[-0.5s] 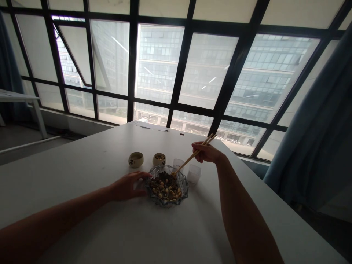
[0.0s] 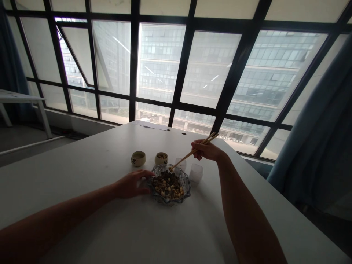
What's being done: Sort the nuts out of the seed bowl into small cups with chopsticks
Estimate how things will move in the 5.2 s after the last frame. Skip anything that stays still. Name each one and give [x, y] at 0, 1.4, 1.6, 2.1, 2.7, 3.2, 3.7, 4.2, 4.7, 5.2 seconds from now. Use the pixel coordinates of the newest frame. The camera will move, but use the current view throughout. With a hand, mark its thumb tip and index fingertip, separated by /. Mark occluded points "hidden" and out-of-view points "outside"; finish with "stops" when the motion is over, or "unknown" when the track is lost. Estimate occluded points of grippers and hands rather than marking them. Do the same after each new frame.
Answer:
wooden chopsticks: [195, 151] [190, 139] [186, 142] [189, 148] [177, 157] [177, 157] [177, 156] [188, 150] [201, 146] [198, 148]
small tan nut: [171, 169] [164, 146] [163, 149] hidden hidden hidden hidden hidden hidden hidden
small pale nut: hidden hidden hidden hidden hidden hidden hidden [168, 174] [175, 162] [172, 164]
left hand: [149, 192]/[153, 176] [151, 191]/[154, 175] [150, 191]/[154, 175] [150, 191]/[154, 175] [151, 191]/[155, 174] [151, 191]/[155, 174] [151, 191]/[155, 174] [150, 189]/[153, 170] [139, 161]/[131, 149] [143, 163]/[135, 150]
right hand: [191, 144]/[193, 151] [184, 133]/[184, 140] [179, 136]/[181, 143] [178, 145]/[183, 152] [165, 160]/[176, 163] [165, 160]/[177, 164] [164, 160]/[176, 164] [179, 147]/[184, 154] [201, 138]/[200, 146] [195, 139]/[196, 147]

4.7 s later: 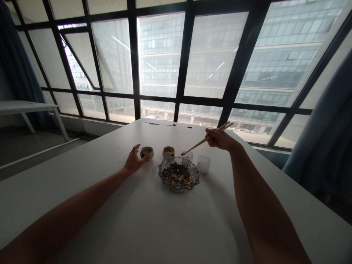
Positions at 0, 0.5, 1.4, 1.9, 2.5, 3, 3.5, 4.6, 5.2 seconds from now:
wooden chopsticks: [207, 138] [205, 140] [177, 140] [191, 144] [187, 153] [189, 148] [206, 132] [210, 132] [188, 134]
cream ceramic cup with black marking: [147, 153] [147, 154] [153, 158] [151, 158] [151, 156] [151, 157] [150, 156] [151, 156] [153, 158]
small pale nut: [182, 155] [180, 157] [155, 153] hidden hidden hidden hidden hidden hidden
round tan nut: hidden hidden hidden hidden hidden hidden [179, 143] [184, 141] [162, 148]
left hand: [148, 156]/[141, 145] [152, 158]/[144, 146] [156, 166]/[153, 151] [155, 165]/[151, 152] [155, 162]/[150, 151] [155, 163]/[150, 151] [155, 163]/[150, 152] [155, 163]/[150, 151] [156, 165]/[152, 151]
right hand: [206, 130]/[207, 137] [201, 131]/[202, 140] [170, 136]/[174, 143] [179, 141]/[187, 151] [175, 154]/[186, 159] [179, 147]/[186, 154] [207, 121]/[205, 131] [210, 122]/[209, 132] [182, 126]/[182, 137]

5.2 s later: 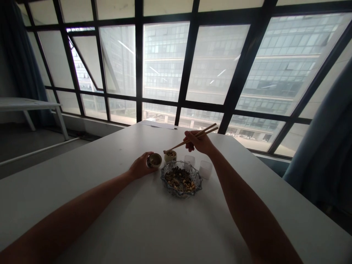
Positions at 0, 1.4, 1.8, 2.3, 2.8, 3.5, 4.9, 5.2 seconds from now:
wooden chopsticks: [191, 139] [188, 151] [193, 160] [189, 160] [187, 152] [188, 152] [192, 150] [199, 169]
right hand: [185, 131]/[185, 141] [176, 152]/[186, 158] [181, 159]/[192, 165] [177, 158]/[187, 165] [176, 153]/[186, 158] [176, 155]/[185, 157] [182, 147]/[189, 153] [191, 160]/[195, 169]

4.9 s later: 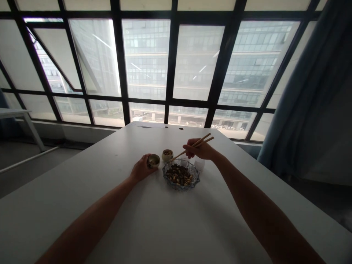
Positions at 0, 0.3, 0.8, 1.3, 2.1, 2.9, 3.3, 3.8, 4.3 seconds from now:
wooden chopsticks: [190, 149] [198, 164] [203, 182] [206, 173] [200, 180] [196, 188] [202, 181] [206, 187] [194, 182]
cream ceramic cup with black marking: [153, 161] [151, 162] [152, 170] [153, 168] [154, 169] [153, 172] stops
left hand: [156, 168]/[151, 155] [156, 168]/[150, 156] [157, 173]/[150, 162] [158, 173]/[151, 162] [158, 176]/[152, 160] [156, 179]/[153, 163] stops
right hand: [182, 147]/[188, 151] [191, 158]/[195, 165] [195, 172]/[194, 178] [200, 165]/[200, 172] [193, 173]/[195, 178] [189, 180]/[190, 185] [196, 172]/[195, 179] [196, 174]/[193, 179] [186, 175]/[183, 180]

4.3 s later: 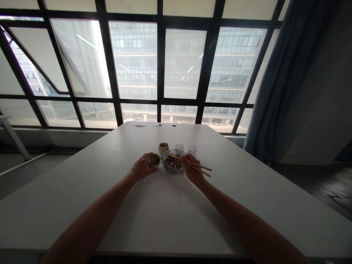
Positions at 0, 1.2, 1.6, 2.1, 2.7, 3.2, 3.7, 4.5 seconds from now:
wooden chopsticks: [189, 163] [200, 160] [200, 159] [199, 161] [199, 161] [201, 161] [204, 158] [194, 163]
glass bowl of seeds and nuts: [175, 162] [178, 169] stops
left hand: [156, 168]/[153, 153] [166, 176]/[167, 175] [165, 154]/[167, 151] [167, 151]/[167, 151] [186, 149]/[188, 147] [185, 154]/[187, 153] [162, 147]/[160, 143] [156, 161]/[149, 151]
right hand: [181, 157]/[179, 163] [194, 152]/[193, 162] [194, 152]/[193, 161] [191, 156]/[192, 164] [193, 155]/[192, 165] [194, 156]/[195, 166] [198, 151]/[196, 160] [187, 157]/[186, 165]

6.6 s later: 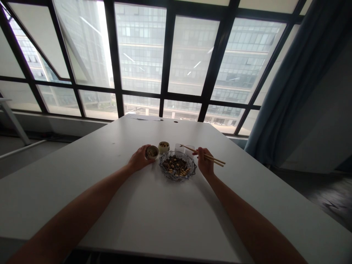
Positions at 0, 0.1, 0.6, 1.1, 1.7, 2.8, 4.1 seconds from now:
wooden chopsticks: [203, 155] [202, 153] [203, 158] [201, 158] [196, 162] [194, 162] [206, 155]
right hand: [199, 147]/[196, 153] [199, 146]/[196, 151] [196, 151]/[195, 160] [193, 152]/[194, 162] [187, 158]/[188, 163] [185, 158]/[187, 164] [199, 148]/[197, 156]

